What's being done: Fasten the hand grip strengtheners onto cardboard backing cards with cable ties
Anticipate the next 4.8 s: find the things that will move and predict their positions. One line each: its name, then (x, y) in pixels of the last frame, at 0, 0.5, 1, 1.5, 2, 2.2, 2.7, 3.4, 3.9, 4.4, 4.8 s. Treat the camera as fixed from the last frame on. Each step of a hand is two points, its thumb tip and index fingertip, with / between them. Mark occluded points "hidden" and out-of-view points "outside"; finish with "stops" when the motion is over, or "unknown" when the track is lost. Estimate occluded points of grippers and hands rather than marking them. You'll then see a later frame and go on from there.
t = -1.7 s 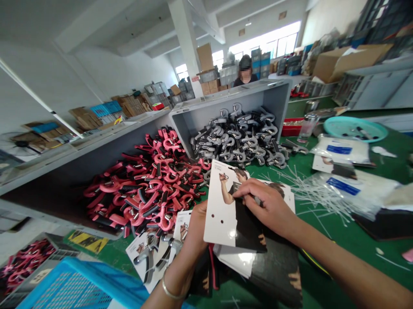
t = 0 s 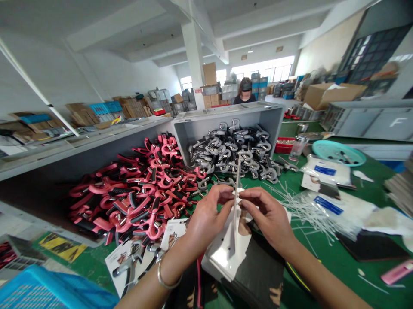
printed cardboard backing card: (237, 202) (230, 202) (248, 220) (257, 217) (263, 216) (259, 220) (248, 221) (238, 218) (236, 216) (234, 213) (239, 211)
white cable tie: hidden hidden hidden (300, 193) (270, 211) (265, 205) (257, 194) (245, 187) (246, 199) (249, 200) (230, 191)
left hand: (233, 202)/(234, 193) (228, 200)/(226, 187) (230, 224)/(219, 208) (240, 219)/(228, 207) (255, 223)/(266, 212) (246, 215)/(251, 213) (226, 209)/(228, 207) (214, 203)/(217, 200) (214, 200)/(216, 195) (213, 196)/(214, 190) (216, 191)/(218, 185)
right hand: (245, 202)/(242, 197) (242, 201)/(240, 205) (306, 204)/(302, 204) (301, 194)/(300, 196) (286, 215)/(286, 218) (264, 210)/(259, 203) (257, 195)/(257, 198) (235, 189)/(233, 189) (236, 196)/(231, 193) (238, 195)/(232, 192) (226, 191)/(223, 192)

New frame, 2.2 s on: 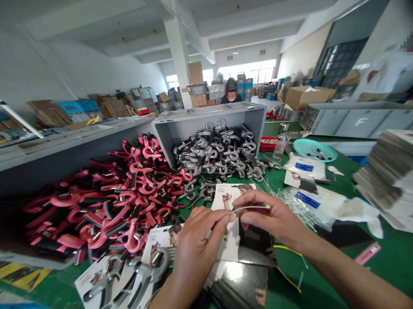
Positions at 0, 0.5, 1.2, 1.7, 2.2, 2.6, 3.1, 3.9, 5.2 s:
printed cardboard backing card: (240, 225) (231, 225) (218, 222) (214, 220) (211, 218) (216, 215) (226, 214) (222, 216) (207, 239)
white cable tie: (247, 209) (239, 197) (222, 189) (221, 202) (223, 203) (206, 195) (214, 185) (219, 184) (184, 204)
left hand: (228, 220)/(233, 217) (210, 213)/(212, 210) (197, 208)/(202, 204) (198, 205)/(200, 199) (196, 201)/(198, 194) (198, 196)/(200, 189) (203, 204)/(203, 199) (187, 220)/(197, 215) (185, 235)/(186, 222)
right hand: (245, 214)/(240, 207) (240, 197)/(240, 201) (219, 192)/(217, 191) (219, 199)/(214, 196) (221, 198)/(215, 196) (208, 195)/(205, 197) (209, 189)/(208, 190) (202, 179)/(201, 181) (185, 204)/(182, 208)

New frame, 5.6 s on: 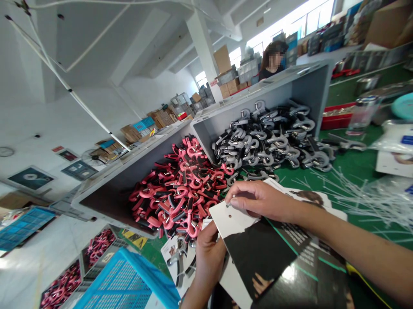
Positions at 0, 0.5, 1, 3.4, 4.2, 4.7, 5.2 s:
printed cardboard backing card: (261, 243) (261, 241) (262, 241) (295, 223) stops
grey hand grip strengthener: hidden hidden hidden (334, 144) (295, 213) (291, 216) (292, 217)
white cable tie: hidden hidden hidden (296, 223) (294, 212) (293, 205) (293, 204)
white cable tie: (231, 204) (230, 204) hidden (331, 264) stops
left hand: (235, 232)/(231, 213) (234, 226)/(230, 211) (231, 224)/(221, 210) (242, 229)/(231, 207) (254, 204)/(262, 197) (287, 200)/(291, 197) (290, 200)/(292, 201)
right hand: (233, 203)/(230, 205) (233, 202)/(230, 204) (233, 222)/(233, 220) (332, 144)/(338, 139) (359, 231)/(323, 209) (297, 219)/(300, 223) (297, 210)/(301, 218)

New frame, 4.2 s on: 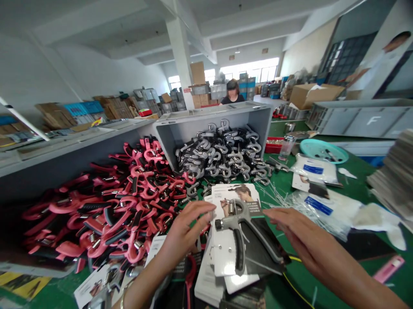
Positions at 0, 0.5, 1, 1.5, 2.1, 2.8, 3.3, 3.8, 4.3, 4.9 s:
printed cardboard backing card: (242, 232) (242, 232) (242, 232) (242, 232) (239, 238) (236, 236) (233, 237) (242, 238) (243, 240) (242, 243)
grey hand grip strengthener: (242, 223) (238, 227) (239, 227) (240, 229) (237, 225) (231, 226) (231, 225) (243, 226) stops
white cable tie: (258, 264) (258, 264) (258, 264) (258, 264) hidden hidden (223, 247) (234, 248) (237, 248) (235, 251)
left hand: (209, 216)/(217, 209) (237, 211)/(240, 208) (239, 212)/(241, 212) (240, 217)/(243, 219) (256, 260)/(259, 261) (213, 252)/(215, 247) (222, 248)/(226, 243) (227, 244)/(227, 230) (227, 243)/(227, 229) (229, 243)/(235, 231)
right hand: (281, 234)/(261, 218) (243, 229)/(244, 233) (244, 221)/(246, 228) (243, 219)/(245, 226) (242, 216)/(239, 210) (235, 266)/(237, 271) (233, 242)/(232, 243) (249, 247)/(253, 252) (249, 247)/(253, 251) (242, 244)/(247, 246)

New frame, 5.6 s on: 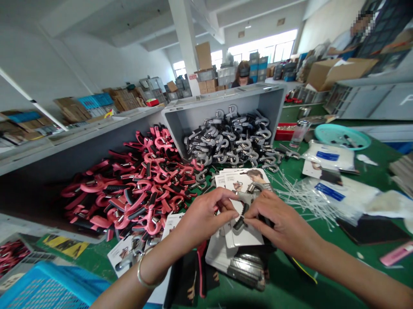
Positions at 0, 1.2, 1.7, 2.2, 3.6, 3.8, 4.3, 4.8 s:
printed cardboard backing card: (248, 215) (243, 211) (242, 207) (246, 197) (249, 197) (249, 198) (247, 194) (247, 195)
grey hand grip strengthener: (249, 202) (243, 202) (235, 202) (238, 190) stops
yellow and black cutting pliers: (299, 265) (299, 265) (290, 250) (334, 211) (267, 184) (267, 190) (262, 197) (261, 200)
white cable tie: (241, 217) (227, 212) (216, 217) (225, 204) stops
left hand: (236, 213)/(240, 201) (221, 215)/(223, 208) (215, 223)/(212, 215) (224, 209)/(216, 193) (226, 211)/(219, 193) stops
right hand: (247, 219)/(250, 225) (269, 217)/(267, 223) (292, 260)/(286, 237) (328, 215)/(310, 209) (274, 183)/(262, 183) (272, 190)/(263, 185) (271, 186)/(244, 184) (265, 192)/(242, 186)

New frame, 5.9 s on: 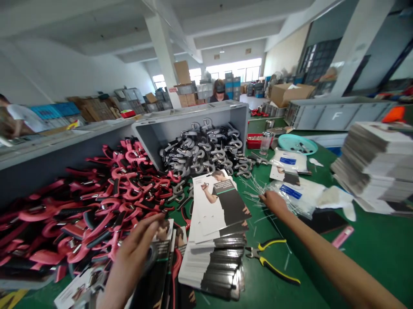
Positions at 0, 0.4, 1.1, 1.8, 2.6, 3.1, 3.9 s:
printed cardboard backing card: (217, 204) (212, 202) (193, 210) (185, 228) (178, 218) (187, 227) (190, 205)
white cable tie: hidden (266, 196) (245, 164) (194, 198) (205, 200) (196, 202) (193, 189)
left hand: (157, 228)/(162, 217) (195, 201)/(194, 192) (182, 203)/(180, 199) (154, 231)/(167, 220) (154, 220)/(165, 212) unknown
right hand: (262, 196)/(265, 200) (266, 195)/(269, 197) (240, 174)/(242, 176) (187, 205)/(190, 208) (190, 207)/(190, 209) (192, 207)/(191, 209) (200, 190)/(199, 191)

